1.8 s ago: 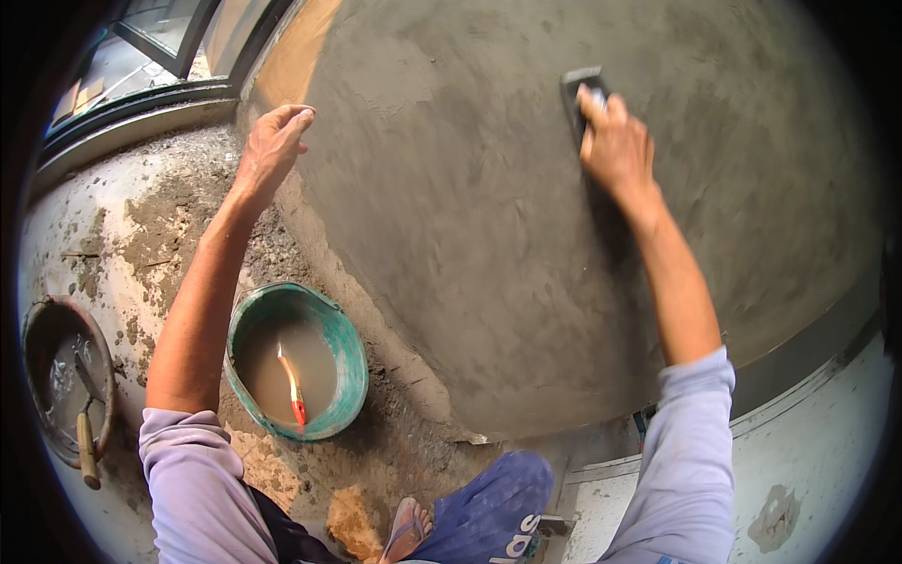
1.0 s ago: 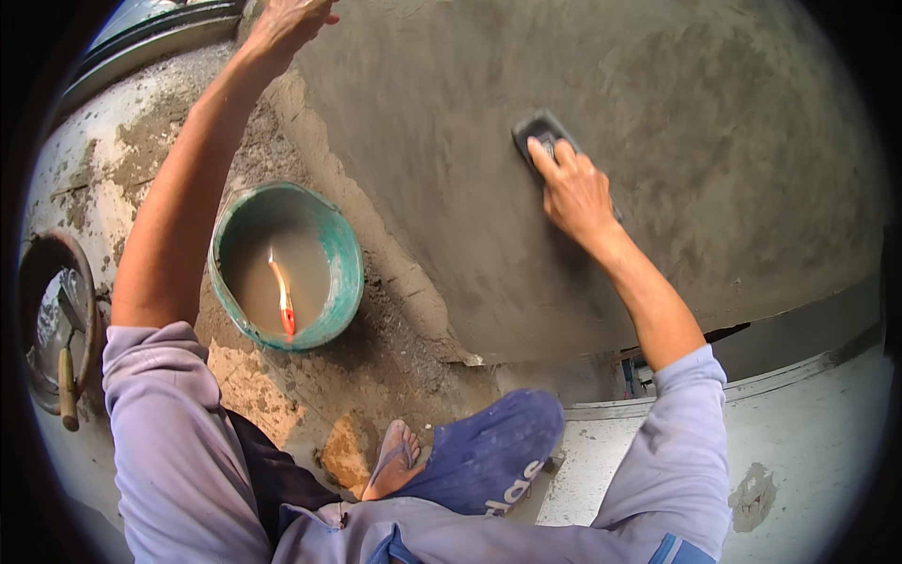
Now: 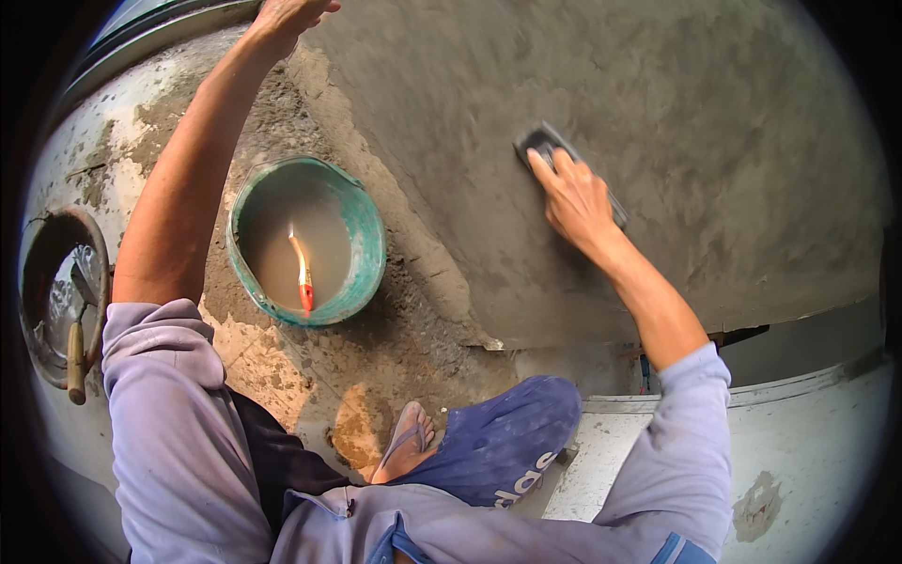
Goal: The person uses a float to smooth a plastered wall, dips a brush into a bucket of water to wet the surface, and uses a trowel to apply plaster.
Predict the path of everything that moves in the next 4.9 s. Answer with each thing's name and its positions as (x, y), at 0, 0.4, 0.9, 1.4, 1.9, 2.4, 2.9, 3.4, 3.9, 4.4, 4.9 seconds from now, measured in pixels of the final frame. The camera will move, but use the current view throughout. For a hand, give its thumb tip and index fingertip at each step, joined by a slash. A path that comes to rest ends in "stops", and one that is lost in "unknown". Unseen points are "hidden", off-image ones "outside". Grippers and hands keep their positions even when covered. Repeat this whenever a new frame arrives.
dark rectangular plastering float: (569, 178) (525, 178) (368, 263) (603, 105) (619, 128) (639, 104) (625, 102) (593, 119) (579, 146) (569, 149) (569, 96)
left hand: outside outside outside outside outside outside outside outside (528, 103)/(522, 114) (576, 143)/(570, 99) (575, 92)/(585, 53)
right hand: (571, 177)/(545, 141) (519, 180)/(498, 152) (341, 264)/(341, 258) (599, 110)/(571, 78) (613, 128)/(588, 94) (630, 119)/(613, 79) (617, 118)/(601, 79) (590, 129)/(574, 90) (562, 149)/(564, 104) (539, 305)/(553, 252) (511, 362)/(493, 338)

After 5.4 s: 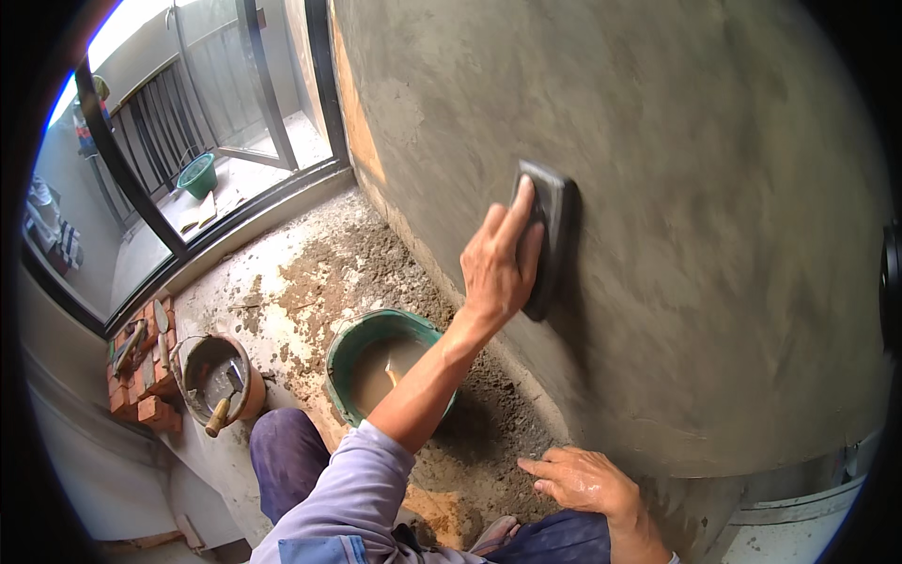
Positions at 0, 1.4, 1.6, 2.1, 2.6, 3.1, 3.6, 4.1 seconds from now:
dark rectangular plastering float: (543, 240) (568, 67) hidden outside hidden hidden (461, 355) (385, 362)
left hand: (530, 204)/(513, 158) (573, 57)/outside unknown
right hand: (537, 488)/(524, 466) (576, 512)/(576, 484) (563, 508)/(561, 482) (521, 542)/(526, 509) (483, 512)/(483, 500) (467, 465)/(464, 459) (467, 488)/(465, 478) (452, 499)/(453, 486)

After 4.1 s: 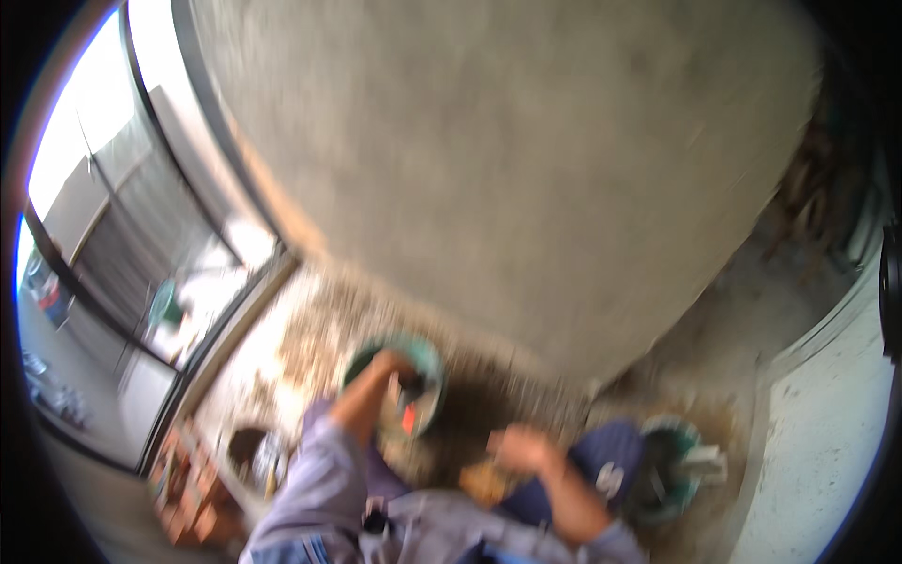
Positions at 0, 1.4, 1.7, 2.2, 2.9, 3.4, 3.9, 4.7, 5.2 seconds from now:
dark rectangular plastering float: (409, 384) outside outside (571, 67) (570, 219) (591, 203) (612, 188) (501, 220) (522, 272)
left hand: (410, 377)/(408, 378) outside unknown
right hand: (499, 461)/(497, 451) (487, 430)/(484, 425) (499, 436)/(497, 433) (493, 430)/(491, 425) (504, 456)/(496, 446) (508, 457)/(502, 449) (517, 467)/(511, 455) (511, 462)/(507, 452) (510, 470)/(504, 459)

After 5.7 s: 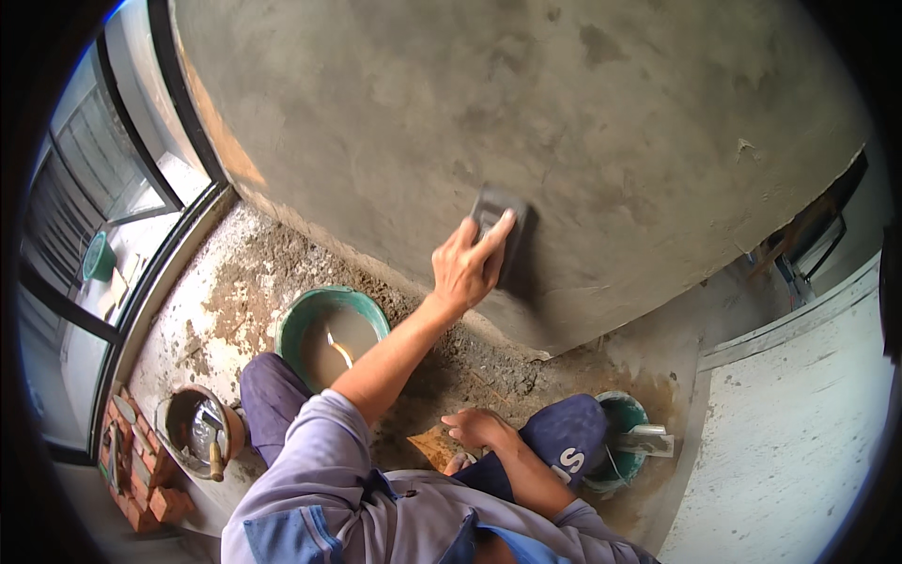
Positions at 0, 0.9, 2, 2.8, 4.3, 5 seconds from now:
dark rectangular plastering float: (498, 237) (401, 269) (378, 330) (487, 256) (509, 289) (507, 312)
left hand: (496, 242)/(511, 211) (392, 259)/(375, 227) (364, 311)/(364, 295) (469, 250)/(432, 228) (492, 284)/(459, 270) (489, 296)/(463, 267)
right hand: (455, 434)/(446, 422) (464, 433)/(458, 420) (455, 439)/(447, 423) (454, 453)/(442, 441) (458, 465)/(448, 459) (456, 442)/(449, 433)

